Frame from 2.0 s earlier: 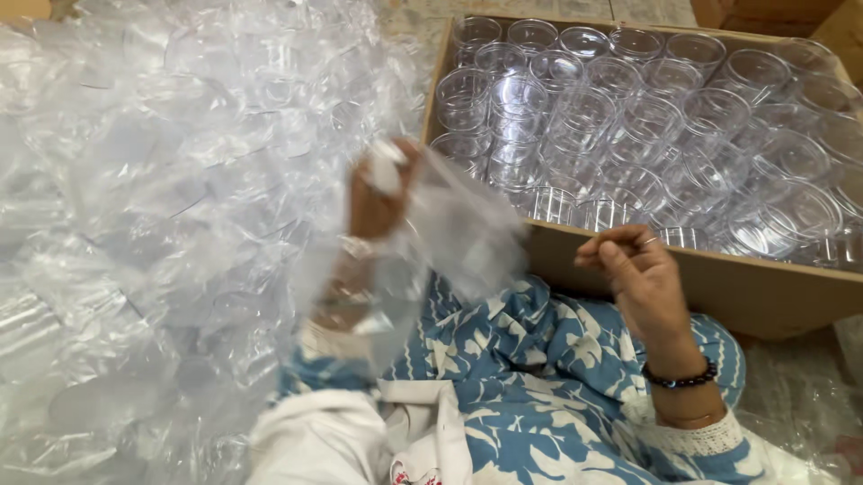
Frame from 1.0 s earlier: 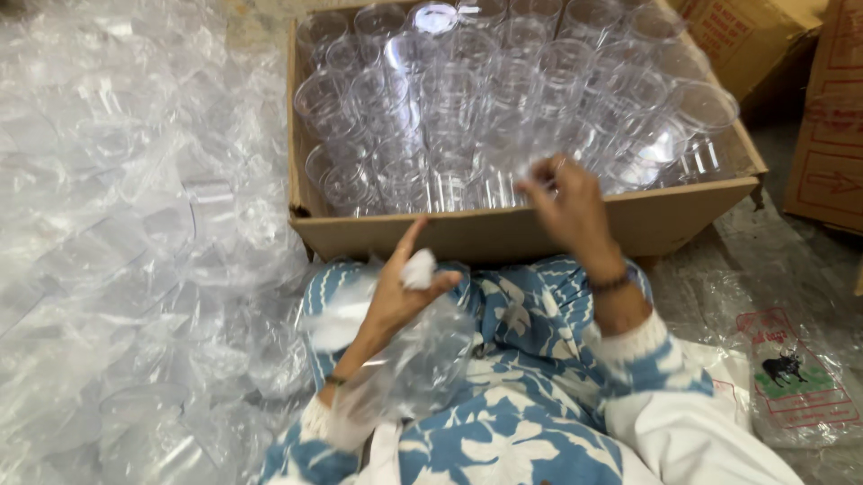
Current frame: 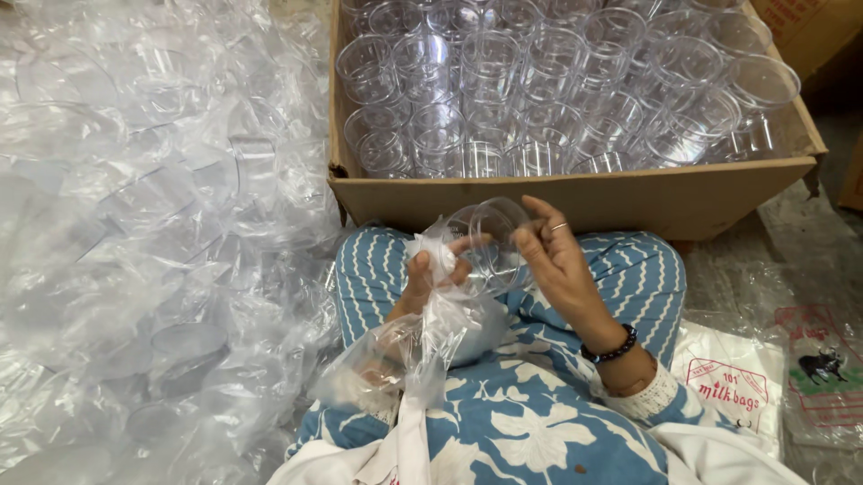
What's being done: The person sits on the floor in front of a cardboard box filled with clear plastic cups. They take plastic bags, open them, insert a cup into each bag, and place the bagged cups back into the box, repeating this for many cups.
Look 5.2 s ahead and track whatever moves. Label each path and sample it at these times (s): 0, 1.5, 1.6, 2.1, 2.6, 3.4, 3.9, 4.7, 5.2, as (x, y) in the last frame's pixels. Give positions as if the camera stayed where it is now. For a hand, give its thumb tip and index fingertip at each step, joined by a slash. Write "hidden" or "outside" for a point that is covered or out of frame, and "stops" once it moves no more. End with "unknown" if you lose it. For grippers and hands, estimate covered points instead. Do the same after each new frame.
small white cloth wad: (431, 256) (455, 263) (455, 263) (460, 273) (463, 260) (470, 256) (586, 293) (609, 314) (615, 296)
clear plastic bag: (431, 337) (443, 352) (443, 352) (446, 356) (457, 352) (460, 355) (487, 296) (506, 282) (523, 294)
clear plastic cup: (488, 245) (510, 269) (510, 269) (507, 278) (515, 275) (520, 283) (622, 267) (635, 292) (644, 289)
left hand: (418, 255)/(482, 243) (483, 275)/(493, 254) (484, 275)/(494, 254) (492, 289)/(492, 262) (491, 269)/(507, 263) (494, 259)/(511, 265) (596, 315)/(609, 249) (616, 338)/(639, 270) (631, 335)/(640, 258)
right hand: (523, 240)/(526, 204) (518, 317)/(526, 221) (518, 317)/(526, 221) (522, 323)/(528, 226) (528, 325)/(536, 230) (530, 333)/(535, 243) (605, 294)/(633, 238) (614, 309)/(646, 267) (620, 316)/(651, 259)

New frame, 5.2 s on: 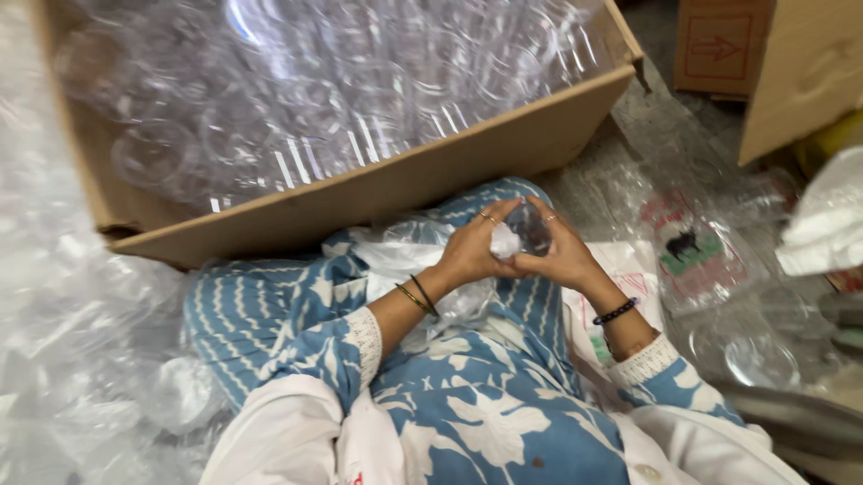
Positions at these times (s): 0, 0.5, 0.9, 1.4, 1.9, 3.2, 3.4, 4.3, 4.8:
small white cloth wad: (504, 242) (291, 222) (271, 244) (284, 247) (302, 237) (243, 117) (238, 154) (248, 217) outside
clear plastic bag: (418, 269) (372, 285) (340, 272) (359, 284) (372, 283) (348, 190) (361, 198) (361, 284) outside
clear plastic cup: (526, 229) (342, 114) (313, 120) (313, 120) (313, 120) hidden hidden hidden hidden
left hand: (527, 275)/(517, 197) (315, 205)/(340, 203) (290, 217)/(301, 184) (325, 226)/(330, 229) (341, 217)/(349, 231) (279, 101)/(293, 106) (276, 131)/(289, 126) (279, 196)/(285, 198) outside
right hand: (514, 260)/(528, 193) (343, 161)/(342, 59) (347, 162)/(344, 121) (363, 201)/(362, 207) (371, 192)/(370, 205) (366, 67)/(375, 88) (377, 100)/(375, 103) (345, 164)/(340, 180) (397, 120)/(404, 115)

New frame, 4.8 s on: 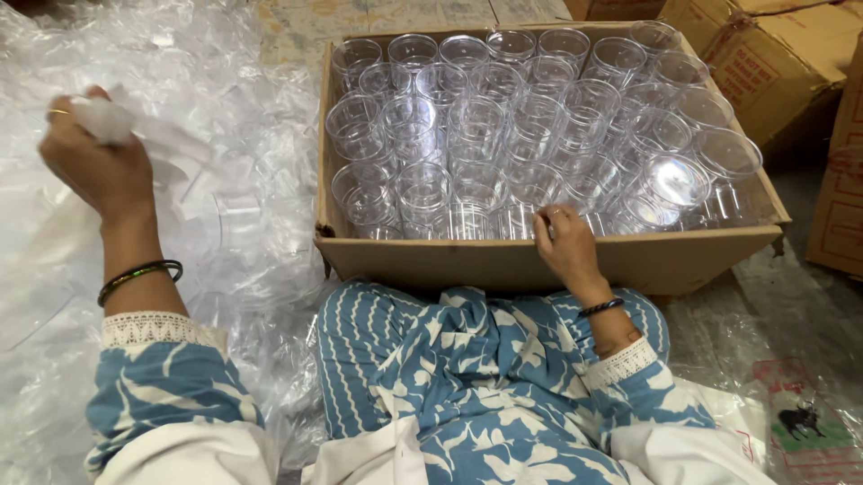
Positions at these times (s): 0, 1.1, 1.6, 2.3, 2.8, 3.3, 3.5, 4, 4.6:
small white cloth wad: (102, 119) (379, 149) (386, 234) (405, 272) (426, 306) (431, 311) (432, 311) (449, 394) (453, 402)
translucent whitish plastic bag: hidden (275, 215) (347, 249) (419, 324) (435, 372) (434, 395) (433, 399) (394, 367) (389, 369)
clear plastic cup: hidden (421, 141) (428, 212) (463, 281) (461, 303) (480, 328) (485, 334) (498, 378) (495, 389)
left hand: (110, 115)/(114, 119) (396, 172)/(368, 128) (443, 245)/(397, 179) (415, 284)/(436, 232) (421, 282)/(466, 267) (448, 300)/(479, 290) (459, 319)/(467, 278) (492, 445)/(482, 334) (492, 454)/(485, 341)
right hand: (535, 215)/(541, 213) (411, 151)/(418, 118) (450, 215)/(451, 178) (524, 247)/(508, 250) (492, 328)/(507, 296) (494, 389)/(492, 281) (500, 390)/(494, 288) (519, 439)/(499, 332) (524, 456)/(495, 346)

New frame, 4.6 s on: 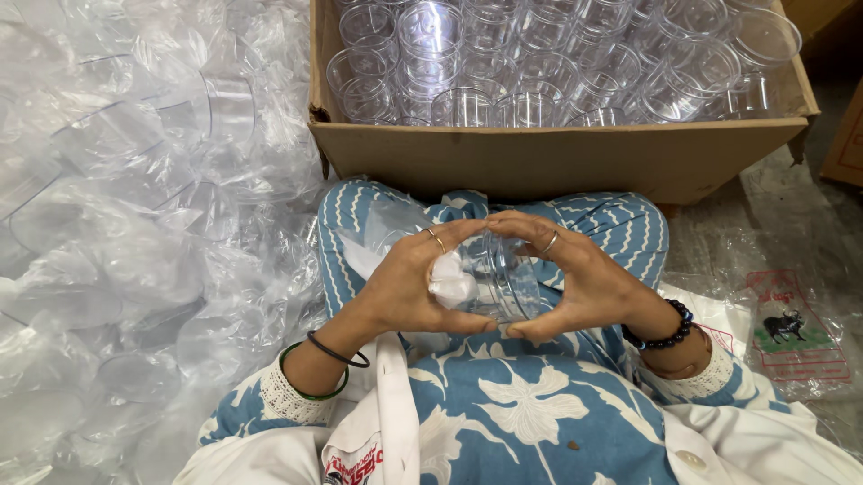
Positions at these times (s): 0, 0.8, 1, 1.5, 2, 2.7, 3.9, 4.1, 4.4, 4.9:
small white cloth wad: (450, 282) (381, 251) (362, 246) (372, 252) (356, 243) (389, 190) (391, 191) (347, 97) (374, 70) (382, 76)
translucent whitish plastic bag: (388, 249) (375, 306) (367, 300) (377, 303) (378, 295) (426, 256) (418, 250) (392, 199) (395, 182) (394, 185)
clear plastic cup: (492, 276) (396, 215) (371, 212) (371, 213) (364, 207) (487, 89) (494, 79) stops
clear plastic cup: hidden hidden hidden hidden hidden hidden (553, 19) (554, 17) (559, 9) (606, 4)
left hand: (486, 329)/(485, 225) (402, 273)/(374, 198) (385, 264)/(349, 198) (396, 265)/(353, 205) (395, 251)/(343, 193) (412, 181)/(420, 184) (415, 183)/(423, 187) (381, 102)/(388, 109) (392, 70)/(393, 78) (401, 85)/(404, 82)
right hand: (517, 333)/(494, 230) (403, 248)/(391, 188) (377, 242)/(366, 193) (378, 246)/(369, 199) (371, 245)/(366, 181) (480, 127)/(508, 65) (529, 57)/(532, 9) (550, 52)/outside (549, 59)/outside (573, 32)/outside

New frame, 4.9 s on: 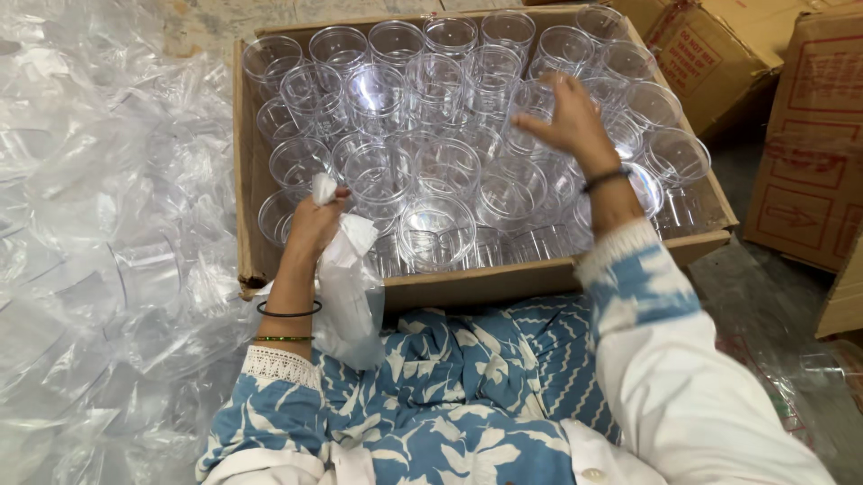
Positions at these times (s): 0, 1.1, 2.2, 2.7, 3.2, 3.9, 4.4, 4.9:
small white cloth wad: (324, 189) (314, 188) (353, 328) (368, 355) (375, 358) (379, 374) (390, 386) (392, 398)
translucent whitish plastic bag: (348, 296) (342, 289) (398, 432) (406, 455) (416, 463) (421, 475) outside outside
clear plastic cup: (535, 110) (568, 101) (412, 329) (419, 344) (442, 345) (442, 373) (448, 385) (449, 399)
left hand: (344, 196)/(348, 190) (335, 198)/(342, 189) (348, 339)/(398, 273) (352, 353)/(404, 297) (380, 377)/(415, 301) (418, 420)/(410, 309) (451, 437)/(419, 319) (454, 451)/(423, 333)
right hand: (509, 138)/(538, 90) (552, 107)/(560, 92) (462, 334)/(449, 301) (480, 339)/(478, 310) (512, 351)/(501, 327) (490, 432)/(503, 349) (485, 448)/(490, 337) (487, 464)/(477, 344)

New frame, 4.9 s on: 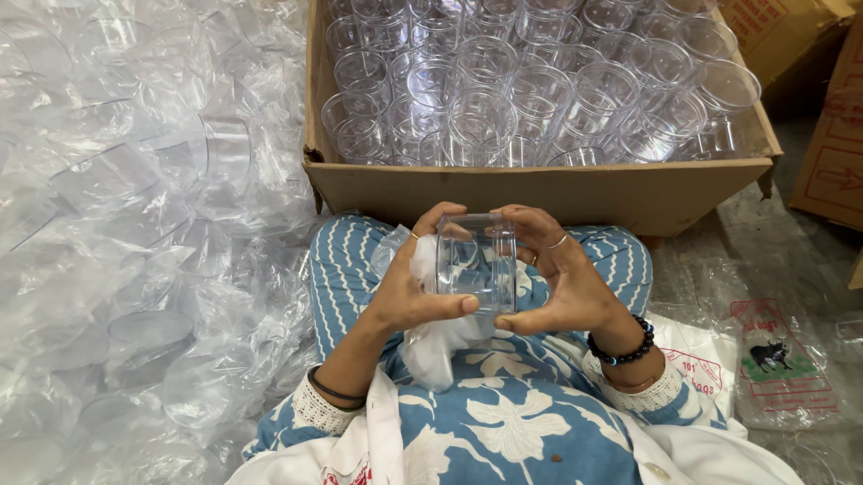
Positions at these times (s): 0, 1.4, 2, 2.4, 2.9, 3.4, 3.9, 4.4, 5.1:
small white cloth wad: (425, 259) (422, 242) (417, 249) (350, 248) (377, 276) (369, 266) (353, 265) (358, 265) (361, 268)
translucent whitish plastic bag: (434, 344) (435, 336) (428, 340) (380, 324) (382, 328) (384, 328) (367, 330) stops
clear plastic cup: (475, 264) (465, 261) (457, 266) (387, 242) (372, 243) stops
left hand: (475, 308)/(458, 210) (454, 261)/(458, 224) (446, 263)/(456, 233) (400, 266)/(370, 218) (390, 288)/(364, 229) (394, 282)/(359, 218) (380, 282)/(350, 219) (380, 285)/(352, 219) (390, 284)/(352, 221)
right hand: (503, 326)/(506, 213) (490, 312)/(485, 214) (482, 321)/(474, 220) (414, 270)/(405, 205) (384, 262)/(379, 221) (387, 274)/(376, 211) (385, 277)/(369, 213) stops

